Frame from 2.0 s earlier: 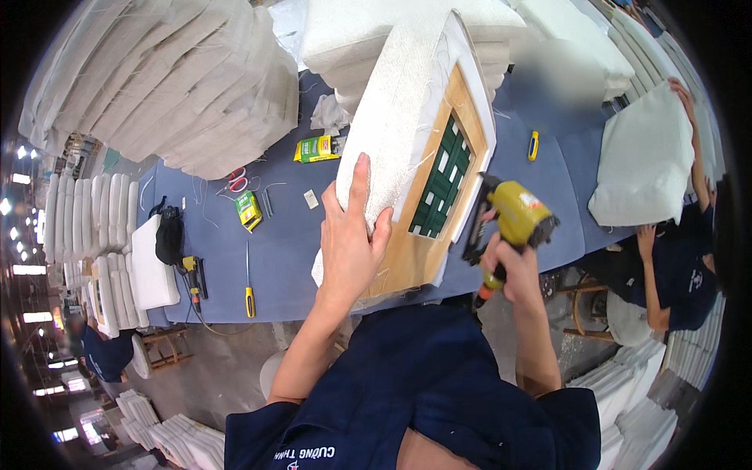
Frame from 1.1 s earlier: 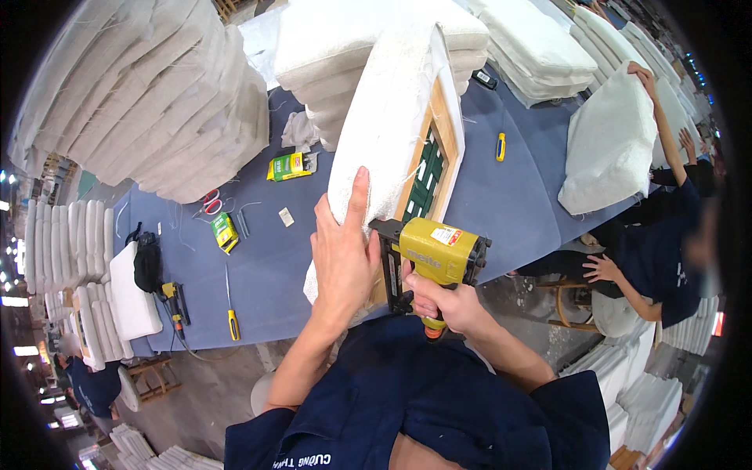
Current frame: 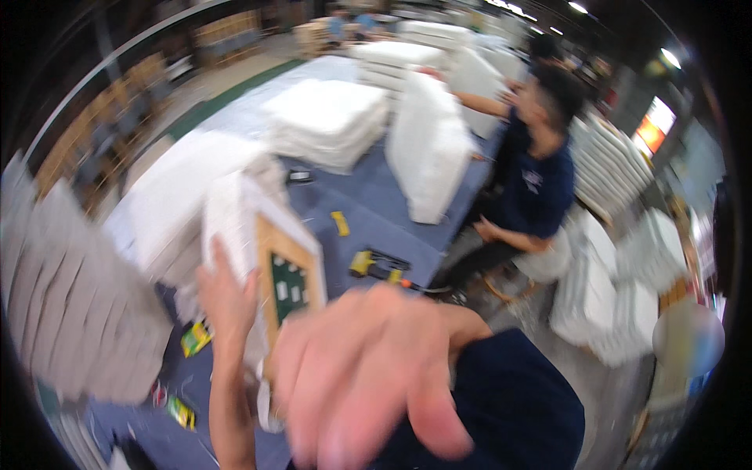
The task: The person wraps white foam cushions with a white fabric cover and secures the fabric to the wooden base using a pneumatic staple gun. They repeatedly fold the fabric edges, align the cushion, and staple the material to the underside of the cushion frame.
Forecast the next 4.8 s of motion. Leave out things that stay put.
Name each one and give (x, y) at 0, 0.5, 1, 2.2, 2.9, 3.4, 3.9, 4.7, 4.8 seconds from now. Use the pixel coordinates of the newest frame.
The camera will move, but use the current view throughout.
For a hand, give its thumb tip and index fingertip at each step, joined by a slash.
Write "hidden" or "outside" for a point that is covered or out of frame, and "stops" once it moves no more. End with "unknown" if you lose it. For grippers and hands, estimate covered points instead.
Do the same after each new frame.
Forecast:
white fabric-covered seat cushion with wooden base: (261, 276) (282, 265) (284, 261) (270, 265) (248, 346) (253, 304) (248, 305) (245, 281) (246, 276)
left hand: (255, 270)/(217, 232) (284, 307)/(243, 257) (279, 305)/(239, 256) (226, 269)/(198, 221) (250, 418)/(206, 395) (299, 432)/(277, 413) (244, 330)/(202, 295) (264, 259)/(236, 214) (267, 262)/(250, 217)
right hand: (432, 431)/(343, 422) outside (497, 425)/(429, 387) (435, 331)/(437, 325) (308, 338)/(302, 308) (233, 340)/(192, 289) (293, 246)/(280, 219) (276, 233)/(264, 229) (288, 238)/(277, 231)

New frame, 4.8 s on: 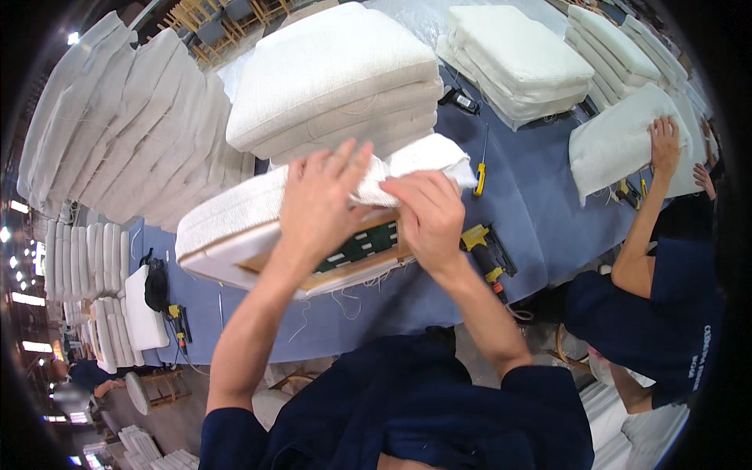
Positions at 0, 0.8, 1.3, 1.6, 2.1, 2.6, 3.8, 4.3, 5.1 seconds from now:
white fabric-covered seat cushion with wooden base: (323, 217) (367, 253) (340, 259) (328, 251) (317, 249) (338, 232) (347, 255) (354, 239) (358, 201)
left hand: (361, 205)/(364, 144) (237, 314)/(225, 250) (225, 313)/(204, 278) (220, 295)/(190, 270) (189, 284)/(187, 274) (205, 235)/(196, 244) (338, 274)/(375, 249) (348, 262)/(388, 218) (343, 206)/(393, 183)
right hand: (397, 198)/(386, 185) (404, 244)/(393, 264) (401, 235)/(391, 268) (408, 215)/(395, 249) (396, 201)/(386, 234) (416, 222)/(395, 245) (388, 282)/(371, 298) (391, 257)/(379, 286) (380, 212)/(369, 230)

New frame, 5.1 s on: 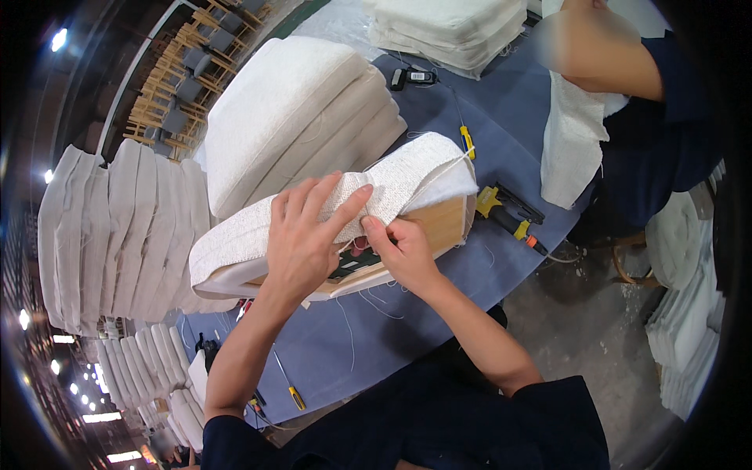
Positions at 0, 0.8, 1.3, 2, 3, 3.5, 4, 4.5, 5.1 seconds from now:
white fabric-covered seat cushion with wooden base: (338, 223) (340, 232) (336, 240) (339, 228) (325, 224) (312, 248) (385, 266) (379, 248) (385, 289)
yellow pneumatic staple gun: (508, 214) (508, 214) (497, 216) (492, 280) (424, 244) (486, 252) (510, 197) stops
left hand: (327, 235)/(360, 192) (371, 224)/(380, 196) (343, 230)/(354, 200) (374, 208)/(377, 176) (355, 197)/(368, 169) (341, 241)/(341, 210) (334, 358)/(346, 290) (319, 311)/(336, 293) (450, 404)/(450, 403)
right hand: (366, 224)/(365, 246) (395, 234)/(394, 255) (485, 219)/(488, 199) (477, 286)/(490, 277) (390, 255)/(394, 219) (466, 271)/(482, 250) (390, 289)/(436, 246) (405, 342)/(456, 270) (543, 272)/(549, 275)

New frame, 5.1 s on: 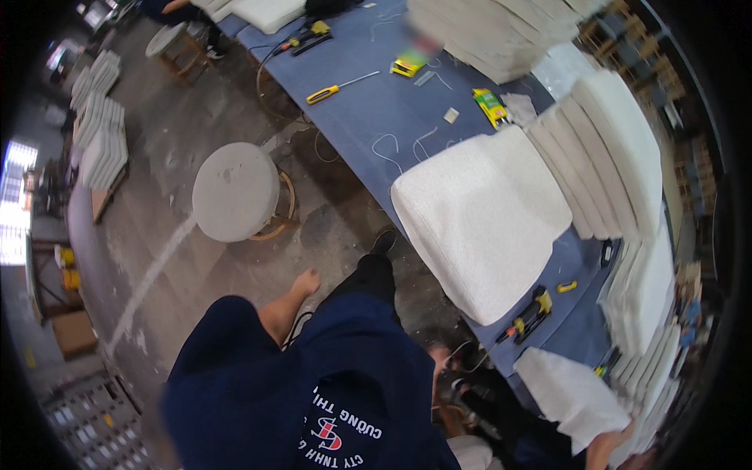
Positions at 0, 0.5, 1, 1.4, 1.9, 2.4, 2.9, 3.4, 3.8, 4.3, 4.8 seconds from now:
white fabric-covered seat cushion with wooden base: (482, 221) (482, 221) (482, 221) (482, 221) (482, 221) (482, 221) (454, 222) (468, 219) stops
round wooden stool with gray padded seat: (239, 193) (239, 193) (234, 207) (241, 214) (331, 314) (322, 318) (357, 308) stops
left hand: (320, 274)/(316, 272) (276, 259)/(278, 262) (241, 240)/(256, 250) (245, 246)/(256, 263) (327, 350)/(349, 346) (334, 319)/(336, 327) (407, 181)/(415, 165) (332, 332)/(332, 327) (331, 339)/(339, 336) (334, 326)/(343, 324) (371, 307)/(370, 305)
right hand: (468, 344)/(463, 349) (504, 307)/(507, 305) (481, 246)/(505, 241) (499, 250)/(504, 240) (483, 267)/(495, 246) (473, 269)/(491, 246) (504, 298)/(515, 300) (310, 393)/(329, 382) (288, 385)/(305, 378) (282, 395)/(297, 390) (284, 393)/(298, 389)

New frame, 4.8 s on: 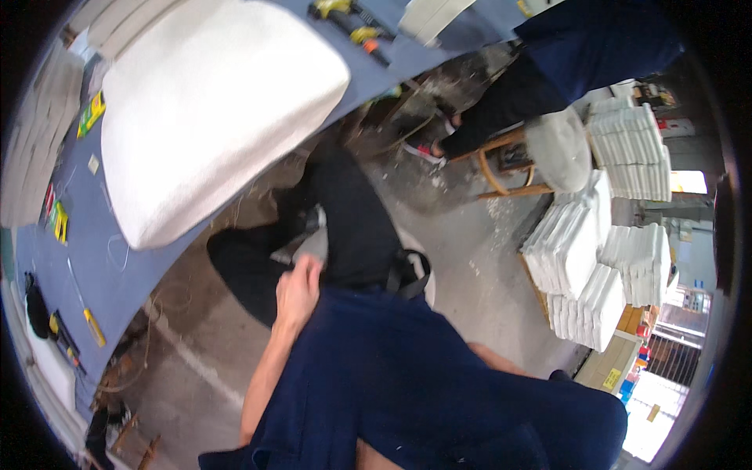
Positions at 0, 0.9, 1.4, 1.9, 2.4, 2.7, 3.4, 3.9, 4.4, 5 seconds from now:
left hand: (317, 265)/(315, 265) (345, 311)/(355, 301) (349, 311)/(349, 307) (352, 326)/(356, 313) (372, 306)/(375, 297) (387, 314)/(385, 298) (327, 250)/(336, 231) (133, 187)/(125, 168) (338, 156)/(354, 108) (314, 188)/(333, 144)
right hand: (451, 370)/(447, 349) (440, 338)/(432, 313) (388, 304)/(380, 298) (420, 327)/(405, 322) (422, 309)/(407, 292) (417, 300)/(404, 288) (399, 213)/(398, 197) (321, 117)/(346, 67) unknown

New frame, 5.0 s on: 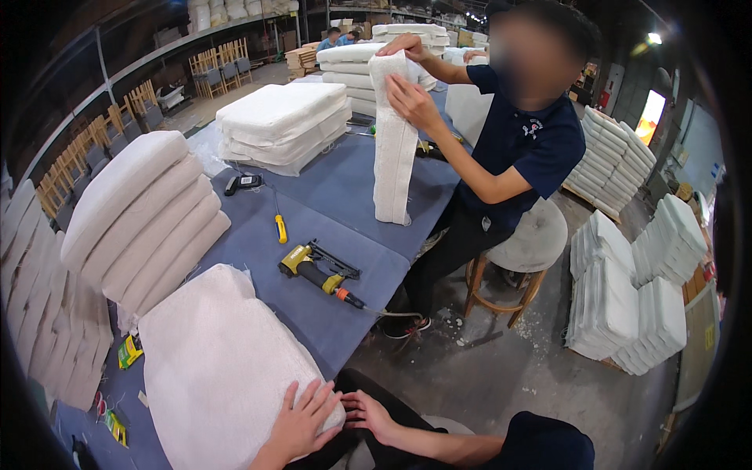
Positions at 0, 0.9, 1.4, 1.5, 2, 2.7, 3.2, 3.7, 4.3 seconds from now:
white fabric-covered seat cushion with wooden base: (235, 370) (231, 383) (205, 374) (170, 379) (158, 394) (142, 393) (127, 382) (105, 392) (111, 394)
yellow pneumatic staple gun: (318, 270) (318, 270) (318, 270) (318, 270) (318, 270) (318, 270) (318, 270) (318, 273) (196, 331)
left hand: (340, 431)/(341, 397) (350, 413)/(341, 406) (265, 449)/(223, 410) (204, 469)/(150, 427) outside/(127, 445) unknown
right hand: (356, 393)/(342, 398) (337, 381)/(319, 381) (268, 378)/(223, 378) (207, 436)/(175, 405) (177, 468)/(169, 456) (145, 456)/(132, 453) (137, 441)/(141, 449) (296, 274)/(298, 250) (213, 358)/(206, 339)

